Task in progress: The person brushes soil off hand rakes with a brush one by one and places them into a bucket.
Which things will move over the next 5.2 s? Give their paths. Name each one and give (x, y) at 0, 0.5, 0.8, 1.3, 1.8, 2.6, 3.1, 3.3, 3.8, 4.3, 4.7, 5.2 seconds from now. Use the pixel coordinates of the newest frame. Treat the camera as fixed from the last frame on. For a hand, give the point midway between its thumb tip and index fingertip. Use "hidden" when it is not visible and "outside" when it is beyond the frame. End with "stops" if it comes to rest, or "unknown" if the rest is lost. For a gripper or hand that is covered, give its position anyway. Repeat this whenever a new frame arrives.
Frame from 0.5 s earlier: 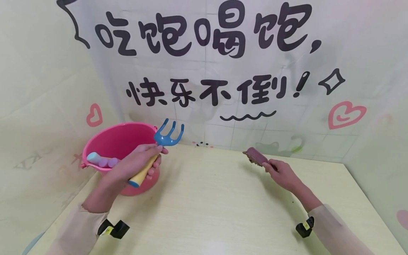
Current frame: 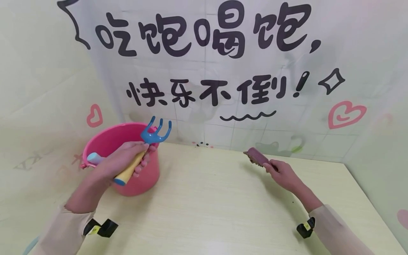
blue hand rake with yellow handle: (142, 152) (127, 149) (122, 148) (109, 149) (103, 152) (104, 151) (111, 148) (114, 147) (118, 146) (126, 146) (127, 150) (132, 156)
mauve cleaning brush: (263, 161) (263, 161) (264, 161) (267, 161) (271, 162) (279, 164) stops
left hand: (149, 150) (133, 150) (127, 151) (117, 151) (109, 152) (110, 153) (113, 149) (116, 148) (120, 150) (123, 149) (125, 154) (124, 150)
right hand: (259, 168) (259, 168) (260, 168) (263, 168) (267, 169) (276, 172) stops

